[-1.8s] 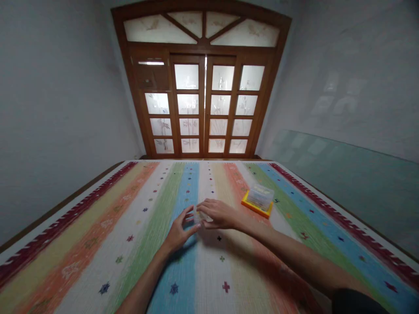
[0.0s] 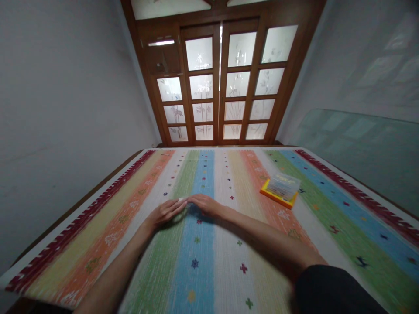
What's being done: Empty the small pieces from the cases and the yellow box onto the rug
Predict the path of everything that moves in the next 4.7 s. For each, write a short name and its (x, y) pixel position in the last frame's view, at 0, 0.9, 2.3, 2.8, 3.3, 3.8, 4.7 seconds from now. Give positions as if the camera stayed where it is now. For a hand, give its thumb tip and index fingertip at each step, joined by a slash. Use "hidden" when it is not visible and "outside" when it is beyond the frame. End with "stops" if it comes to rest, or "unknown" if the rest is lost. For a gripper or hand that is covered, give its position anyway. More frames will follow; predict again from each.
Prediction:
clear plastic case: (183, 202) (143, 202) (138, 202) stops
clear plastic case: (285, 181) (285, 181) (211, 216) (203, 214) (201, 215) (200, 213) (172, 191)
small white pieces: hidden hidden (209, 210) (203, 208) (202, 208) (201, 207) hidden
left hand: (180, 215)/(187, 206) (146, 210)/(137, 202) (189, 200)/(190, 201) (187, 215)/(188, 198) (202, 219)/(205, 204) (202, 220)/(200, 199) (166, 200)/(169, 185)
right hand: (200, 209)/(185, 204) (269, 183)/(267, 170) (215, 224)/(212, 210) (207, 222)/(207, 215) (205, 217)/(201, 209) (204, 210)/(204, 206) (184, 196)/(176, 184)

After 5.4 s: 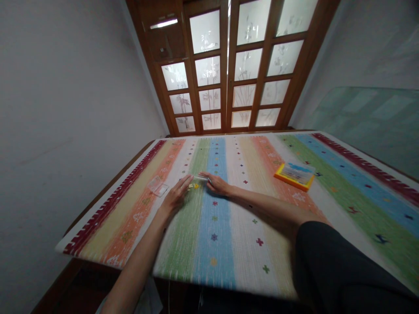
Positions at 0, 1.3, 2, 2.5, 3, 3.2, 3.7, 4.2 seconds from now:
clear plastic case: (196, 179) (188, 179) (176, 177) (172, 176) stops
clear plastic case: (299, 170) (299, 170) (299, 170) (299, 170) (297, 168) (296, 168) (284, 169) (240, 201)
small blue pieces: (299, 168) (299, 168) (299, 168) (299, 168) (297, 167) (297, 167) (285, 169) (241, 198)
left hand: (185, 189)/(193, 177) (184, 184)/(187, 172) (180, 181)/(173, 180) (178, 181)/(172, 183) (171, 186)/(173, 189) (171, 188)/(173, 191) (173, 186)/(174, 187) (200, 186)/(195, 178)
right hand: (206, 184)/(198, 175) (194, 189)/(192, 180) (202, 184)/(198, 179) (251, 173)/(247, 168) unknown

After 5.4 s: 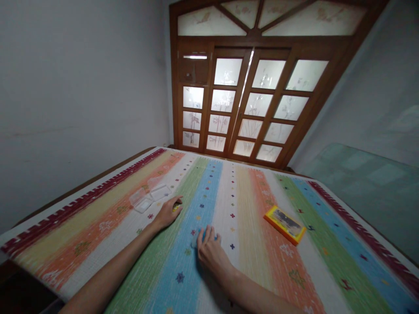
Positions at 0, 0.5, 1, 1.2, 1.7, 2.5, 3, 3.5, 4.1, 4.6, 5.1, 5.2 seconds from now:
clear plastic case: (204, 236) (201, 239) (200, 239) (199, 239) (198, 237) (202, 231) (201, 231) (200, 232) (196, 226) (191, 223) (196, 220) (192, 214)
small blue pieces: (204, 234) hidden hidden hidden hidden (201, 231) (201, 231) (201, 232) (196, 227) (192, 223) (196, 215) (193, 210)
left hand: (180, 207)/(183, 198) (197, 253)/(202, 223) (198, 250)/(203, 225) (196, 250)/(203, 226) (197, 243)/(203, 223) (202, 237)/(203, 222) (202, 236)/(203, 222) (203, 237)/(203, 221) (201, 231)/(198, 216) (198, 227)/(192, 214) (189, 223)/(187, 206) (184, 217)/(181, 203)
right hand: (202, 246)/(200, 231) (202, 245)/(200, 231) (202, 251)/(199, 234) (204, 249)/(199, 235) (203, 243)/(199, 231) (206, 236)/(207, 233) (208, 240)/(208, 234) (207, 238)/(208, 236) (207, 233)/(200, 221) (200, 227)/(200, 222) (208, 197)/(200, 198) (206, 194)/(199, 193)

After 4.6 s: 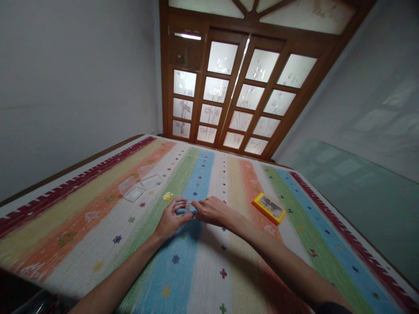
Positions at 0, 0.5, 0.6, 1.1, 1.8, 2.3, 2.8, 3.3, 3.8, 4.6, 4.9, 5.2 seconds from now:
clear plastic case: (187, 209) (193, 206) (188, 201) (160, 182) (160, 183) (170, 187) (172, 195) (170, 191) (163, 184) (171, 179) stops
small blue pieces: (188, 209) (193, 202) (189, 197) (164, 188) (162, 187) (168, 194) stops
left hand: (193, 213)/(186, 201) (184, 209)/(181, 193) (180, 204)/(176, 190) (150, 188)/(148, 183) (154, 189)/(151, 181) (159, 194)/(160, 188) (160, 205)/(162, 201) (159, 199)/(159, 195) (160, 191)/(150, 191) (161, 194)/(158, 190) (160, 195)/(159, 191) (165, 199)/(164, 193)
right hand: (195, 213)/(194, 208) (203, 185)/(194, 185) (201, 181)/(193, 181) (177, 173)/(171, 172) (178, 181)/(176, 178) (186, 190)/(181, 187) (190, 197)/(182, 194) (187, 190)/(180, 187) (169, 187)/(173, 189) (178, 181)/(177, 183) (177, 180)/(176, 182) (179, 181)/(178, 177)

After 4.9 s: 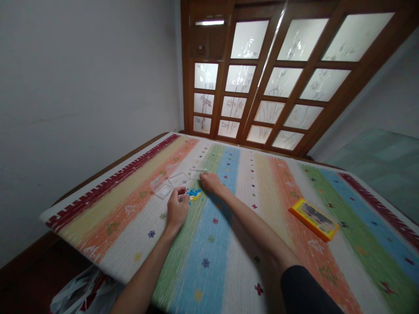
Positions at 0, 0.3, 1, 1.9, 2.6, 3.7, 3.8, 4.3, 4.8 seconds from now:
clear plastic case: (317, 217) (317, 217) (318, 214) (317, 213) (312, 212) (234, 230) (233, 229) (231, 228) (239, 229)
small dark brown pieces: (316, 216) (316, 216) (319, 213) (319, 213) (315, 212) (236, 230) (235, 231) (234, 230) (245, 230)
left hand: (187, 194)/(186, 189) (191, 198)/(190, 192) (206, 194)/(202, 191) (203, 196)/(200, 188) (202, 193)/(203, 187) (234, 244)/(241, 214) (234, 244)/(241, 214) (232, 242)/(241, 217) (234, 236)/(232, 206)
right hand: (202, 179)/(200, 180) (204, 180)/(202, 175) (324, 212)/(316, 212) (317, 215)/(316, 205) (311, 215)/(307, 204) (241, 246)/(236, 230) (240, 244)/(236, 230) (232, 243)/(219, 231) (246, 213)/(237, 209)

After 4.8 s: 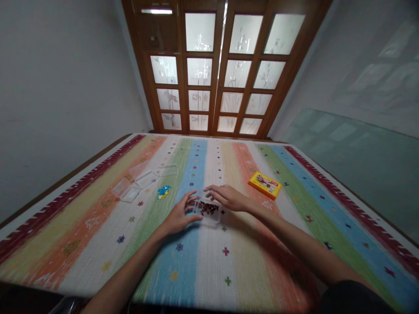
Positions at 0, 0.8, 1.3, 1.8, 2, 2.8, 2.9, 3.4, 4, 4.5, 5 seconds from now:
clear plastic case: (207, 209) (160, 177) (162, 186) (158, 177) (167, 171) (189, 169) stops
yellow box: (264, 185) (264, 185) (264, 185) (264, 185) (264, 185) (264, 185) (264, 185) (264, 185) (261, 182) (216, 202) (204, 209)
small dark brown pieces: (208, 208) (164, 184) (166, 193) stops
left hand: (202, 217)/(199, 192) (154, 185)/(153, 174) (152, 187)/(153, 183) (154, 184)/(152, 181) (164, 183)/(160, 176) (174, 191)/(175, 191) (173, 191)/(175, 190) (175, 192)/(177, 187) (174, 192)/(176, 189) (183, 202)/(182, 186) (203, 225)/(202, 198)
right hand: (210, 194)/(203, 193) (171, 177)/(161, 173) (172, 192)/(158, 185) (176, 182)/(163, 178) (182, 171)/(177, 169) (190, 161)/(187, 158) (189, 160)/(186, 158) (201, 174)/(198, 170) (261, 191)/(262, 180) (219, 218)/(217, 200) (206, 223)/(207, 203)

